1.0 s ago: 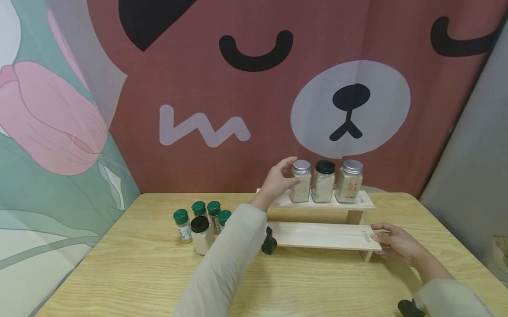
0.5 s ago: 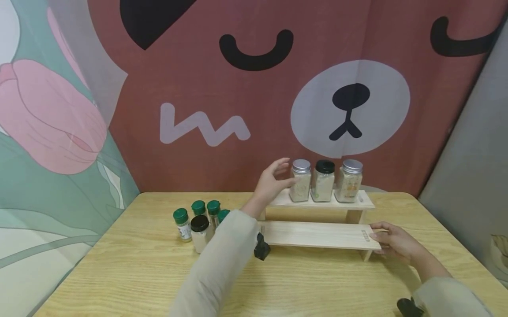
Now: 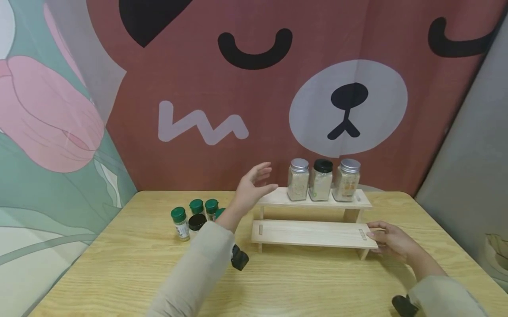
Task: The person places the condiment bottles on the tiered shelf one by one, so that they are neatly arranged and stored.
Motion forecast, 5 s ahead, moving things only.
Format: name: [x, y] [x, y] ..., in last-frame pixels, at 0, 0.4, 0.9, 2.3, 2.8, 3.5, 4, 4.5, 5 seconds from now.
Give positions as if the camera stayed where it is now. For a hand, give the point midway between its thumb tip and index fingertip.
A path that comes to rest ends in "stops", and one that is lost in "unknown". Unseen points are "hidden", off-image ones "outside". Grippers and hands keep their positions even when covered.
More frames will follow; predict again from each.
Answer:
left hand: [276, 174] [263, 183] [241, 197] [197, 209] [195, 218] [198, 223] [202, 222] [200, 223] [198, 225]

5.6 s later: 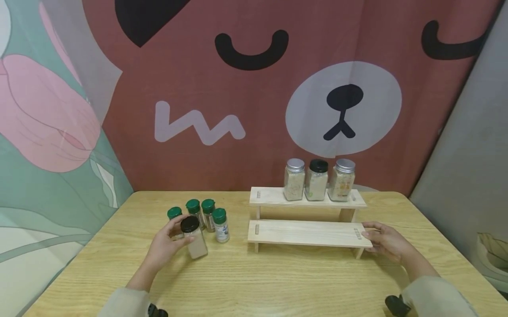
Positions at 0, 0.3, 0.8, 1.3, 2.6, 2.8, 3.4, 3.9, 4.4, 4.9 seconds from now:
square glass spice jar with black lid: [194, 238] [193, 233] [199, 227] [215, 219] [256, 184] [261, 181] [269, 181] stops
left hand: [193, 226] [191, 222] [198, 215] [214, 204] [256, 170] [262, 167] [272, 168] [272, 167] [265, 169] [247, 177]

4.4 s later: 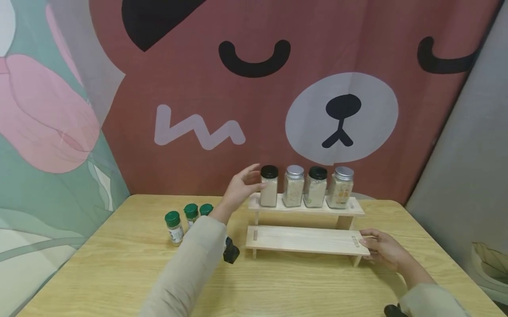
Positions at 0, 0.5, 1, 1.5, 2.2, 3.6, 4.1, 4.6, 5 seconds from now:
small spice bottle with green cap: [175, 228] [175, 228] [175, 228] [175, 228] [175, 228] [179, 223] [176, 226] [174, 221] [177, 212]
left hand: [265, 174] [248, 182] [209, 192] [177, 200] [167, 212] [177, 220] [172, 219] [171, 214] [172, 207]

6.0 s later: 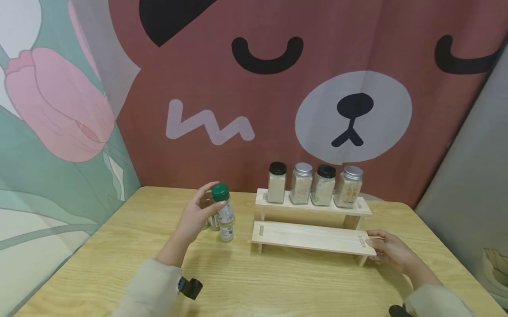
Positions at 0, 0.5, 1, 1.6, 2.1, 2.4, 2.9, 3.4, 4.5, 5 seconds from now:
small spice bottle with green cap: [223, 205] [257, 212] [297, 216] [323, 218] [341, 224] [350, 225] [354, 227] stops
left hand: [224, 193] [259, 199] [300, 202] [329, 206] [349, 212] [358, 214] [362, 215] [365, 217] [341, 218] [320, 216]

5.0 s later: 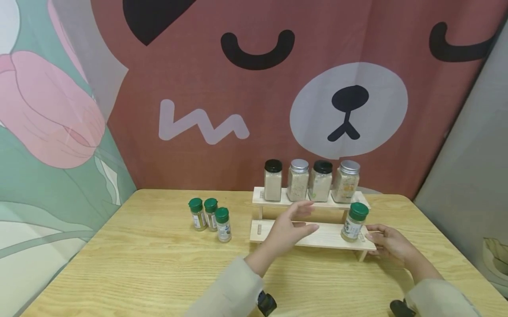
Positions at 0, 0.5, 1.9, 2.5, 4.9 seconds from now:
left hand: [318, 213] [277, 216] [198, 204] [189, 200] [187, 198]

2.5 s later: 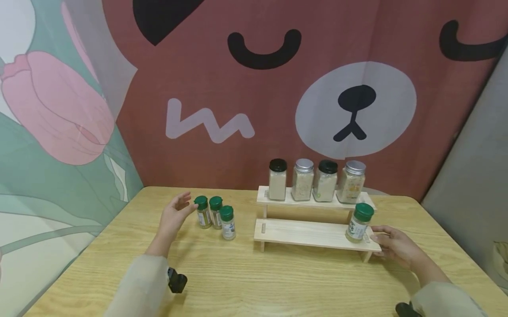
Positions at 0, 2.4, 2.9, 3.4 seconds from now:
small spice bottle with green cap: [203, 212] [193, 210] [200, 203] [225, 203]
left hand: [195, 198] [193, 196] [200, 187] [225, 188]

